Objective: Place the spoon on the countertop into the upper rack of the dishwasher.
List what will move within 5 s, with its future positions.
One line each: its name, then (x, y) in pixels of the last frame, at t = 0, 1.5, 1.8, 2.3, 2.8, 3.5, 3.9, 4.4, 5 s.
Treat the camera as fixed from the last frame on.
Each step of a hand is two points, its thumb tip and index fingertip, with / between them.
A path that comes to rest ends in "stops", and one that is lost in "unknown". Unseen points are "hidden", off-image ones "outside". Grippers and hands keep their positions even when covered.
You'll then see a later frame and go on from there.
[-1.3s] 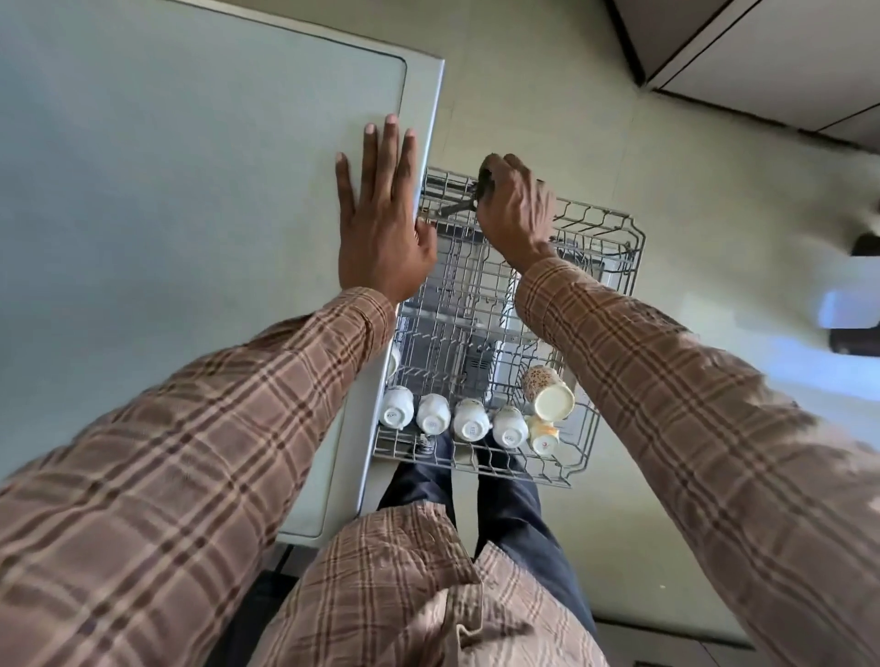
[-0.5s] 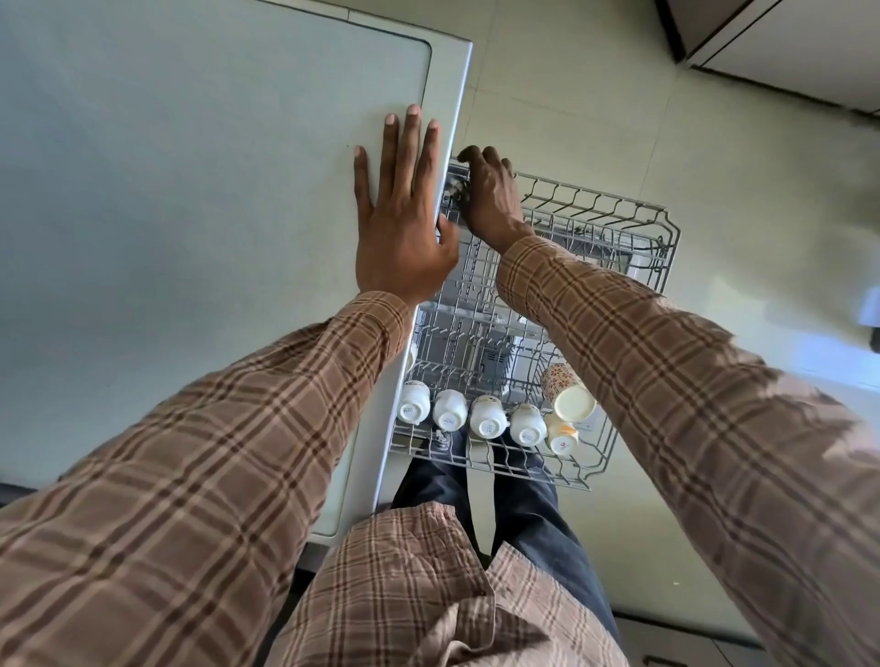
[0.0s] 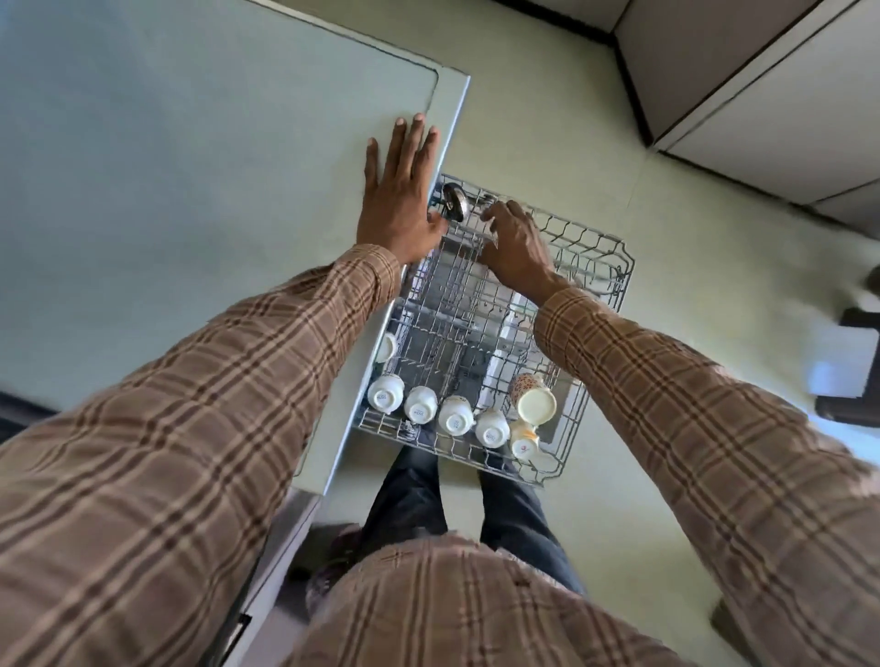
wooden spoon: hidden outside outside outside outside outside outside outside (505, 363)
left hand: (434, 216)/(425, 129) outside outside outside outside outside outside outside (446, 308)/(446, 282)

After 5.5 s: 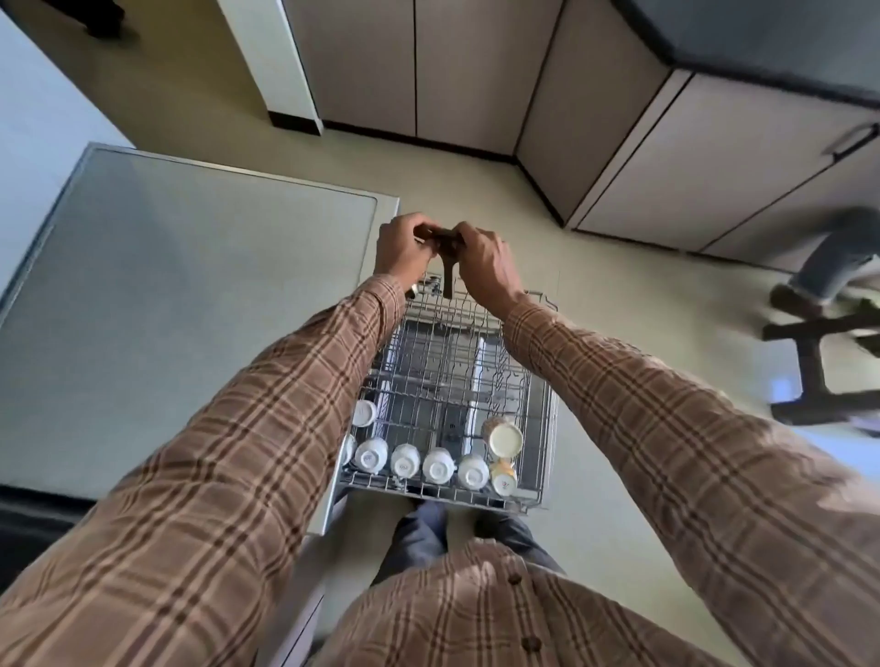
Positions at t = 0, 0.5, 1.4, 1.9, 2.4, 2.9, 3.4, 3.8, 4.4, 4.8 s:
wooden spoon: (448, 256) (450, 271) (436, 283) (435, 284) (436, 291) (425, 294) stops
left hand: (435, 250)/(438, 236) (438, 249)/(443, 241) (421, 272)/(432, 254) (419, 287)/(431, 251) (420, 304)/(433, 257) (363, 289)/(326, 229) outside unknown
right hand: (455, 239)/(461, 248) (456, 238)/(455, 249) (452, 262)/(445, 263) (451, 268)/(444, 268) (464, 282)/(462, 286) (374, 270)/(354, 214) outside outside outside outside

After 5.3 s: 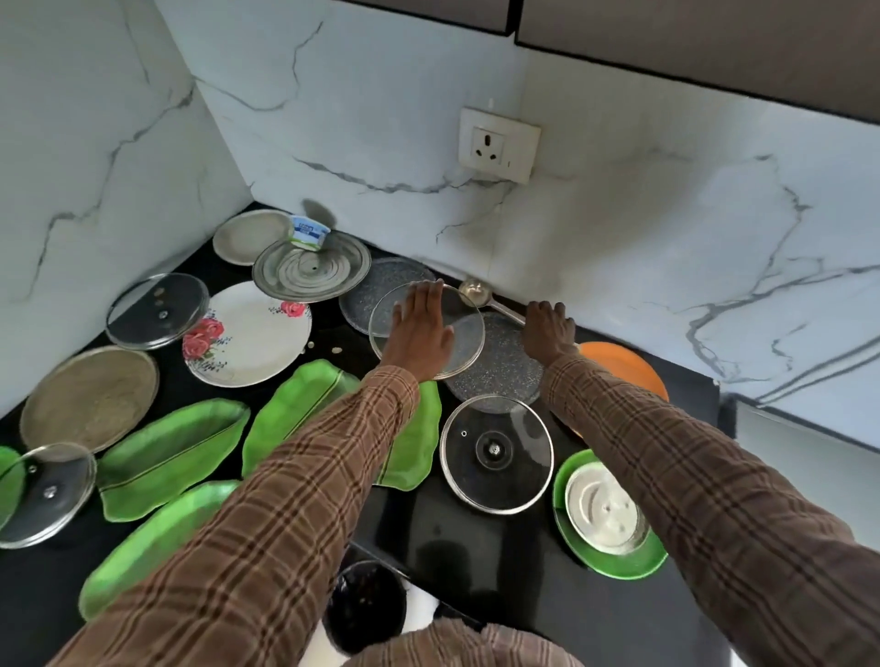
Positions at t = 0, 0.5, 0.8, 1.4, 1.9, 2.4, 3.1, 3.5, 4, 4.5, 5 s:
small steel ladle: (503, 308) (501, 306) (531, 282) (637, 385) outside outside outside outside outside outside outside
left hand: (449, 331)/(436, 286) (448, 330)/(436, 290) (470, 309)/(454, 263) (583, 365)/(586, 365) outside outside outside outside outside outside outside
right hand: (528, 326)/(535, 314) (540, 328)/(539, 309) (568, 309)/(568, 293) (694, 429)/(696, 410) outside outside outside outside outside outside outside

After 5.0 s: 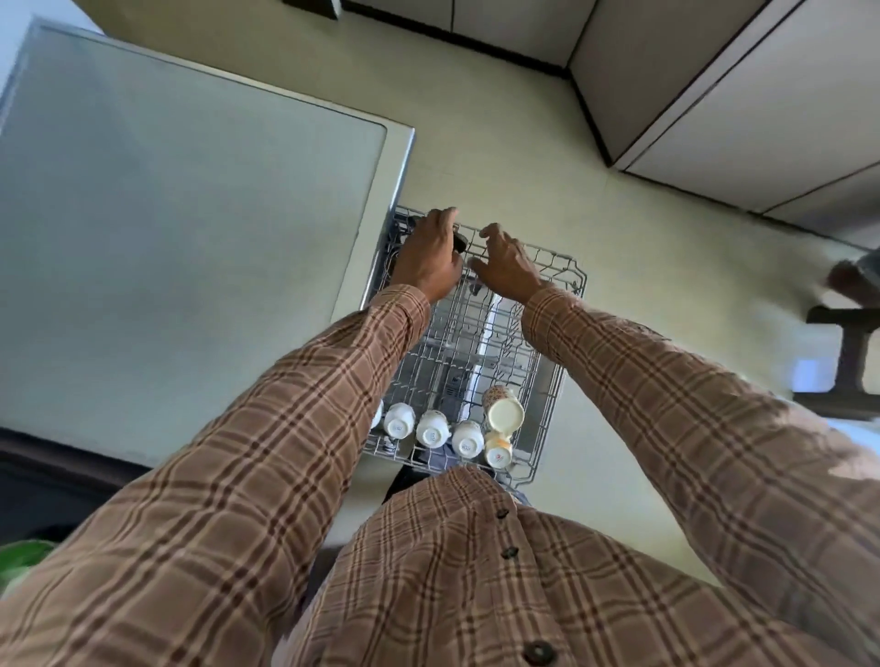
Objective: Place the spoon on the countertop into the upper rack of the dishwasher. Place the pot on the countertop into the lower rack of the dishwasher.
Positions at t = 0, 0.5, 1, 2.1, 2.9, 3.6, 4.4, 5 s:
blue frying pan with black interior: hidden hidden hidden outside outside outside outside (386, 490)
left hand: (454, 251)/(448, 207) (321, 312)/(259, 250) outside outside outside outside outside (378, 474)/(295, 460)
right hand: (473, 262)/(486, 239) (324, 309)/(298, 241) outside outside outside outside outside (460, 414)/(445, 386)

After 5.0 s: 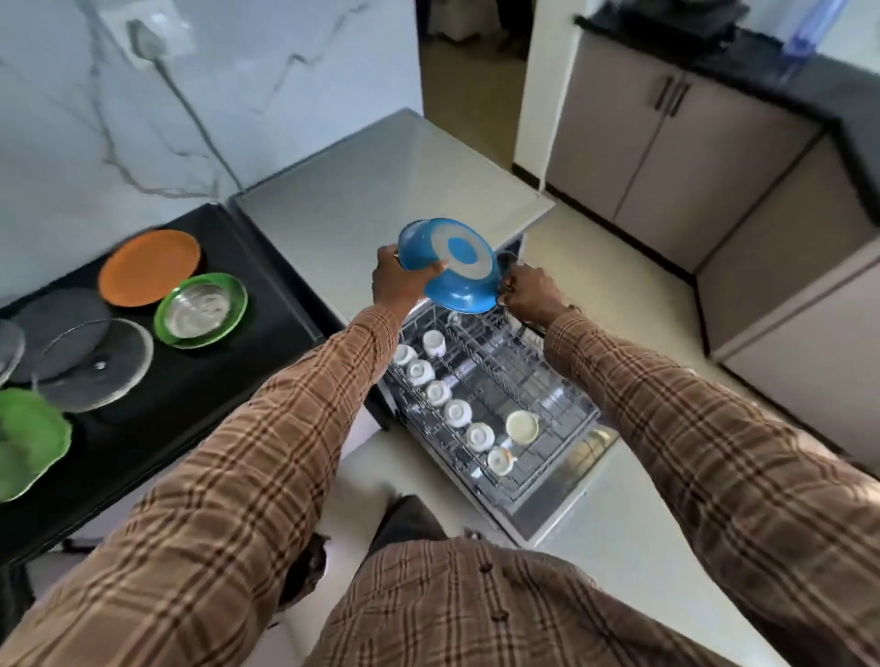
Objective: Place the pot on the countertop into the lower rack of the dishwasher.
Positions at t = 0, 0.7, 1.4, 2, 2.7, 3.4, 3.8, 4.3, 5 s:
blue frying pan with black interior: (451, 264) (500, 317) (498, 316) (498, 311) (496, 314) (496, 316) (495, 318) (500, 329) (500, 329)
left hand: (449, 263)/(408, 256) (512, 363)/(516, 305) (506, 354)/(510, 309) (504, 347)/(507, 303) (505, 351)/(506, 307) (497, 354)/(506, 310) (502, 349)/(506, 312) (506, 309)/(508, 275) (68, 302)/outside
right hand: (501, 300)/(501, 286) (552, 347)/(544, 334) (536, 333)/(535, 329) (532, 328)/(532, 325) (530, 333)/(531, 327) (532, 337)/(531, 332) (531, 357)/(534, 332) (522, 303)/(519, 277) (132, 253)/(51, 195)

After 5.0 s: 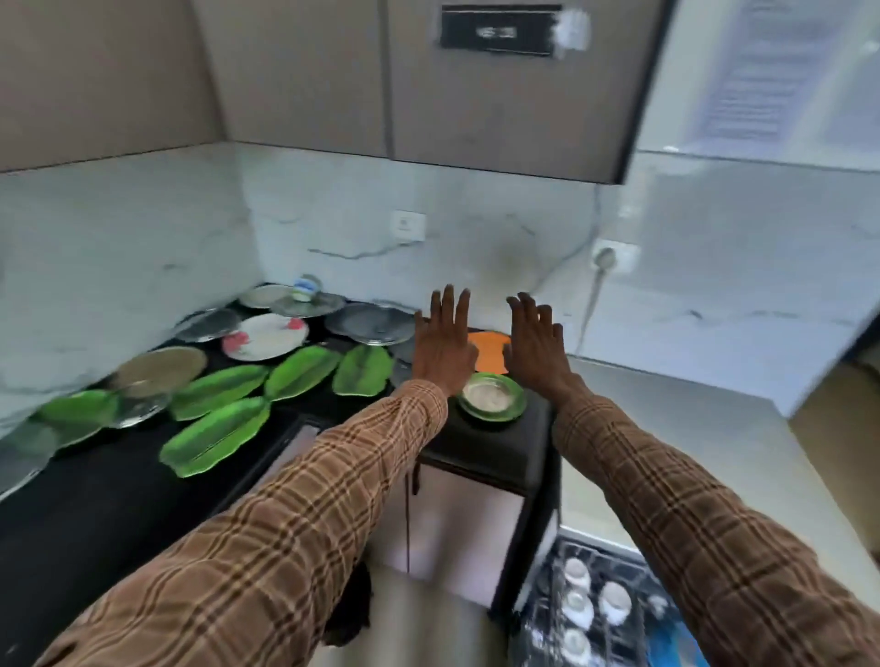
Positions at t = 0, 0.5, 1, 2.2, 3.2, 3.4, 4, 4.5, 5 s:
small blue saucepan: hidden outside outside (244, 354) (718, 624) outside outside outside outside
left hand: (471, 348)/(460, 292) (174, 421)/(141, 379) outside (259, 373)/(246, 378) (687, 655)/(725, 563) outside/(741, 648) outside outside outside
right hand: (514, 350)/(514, 306) (239, 385)/(217, 345) (57, 463)/(41, 432) (253, 422)/(282, 434) outside outside outside outside outside

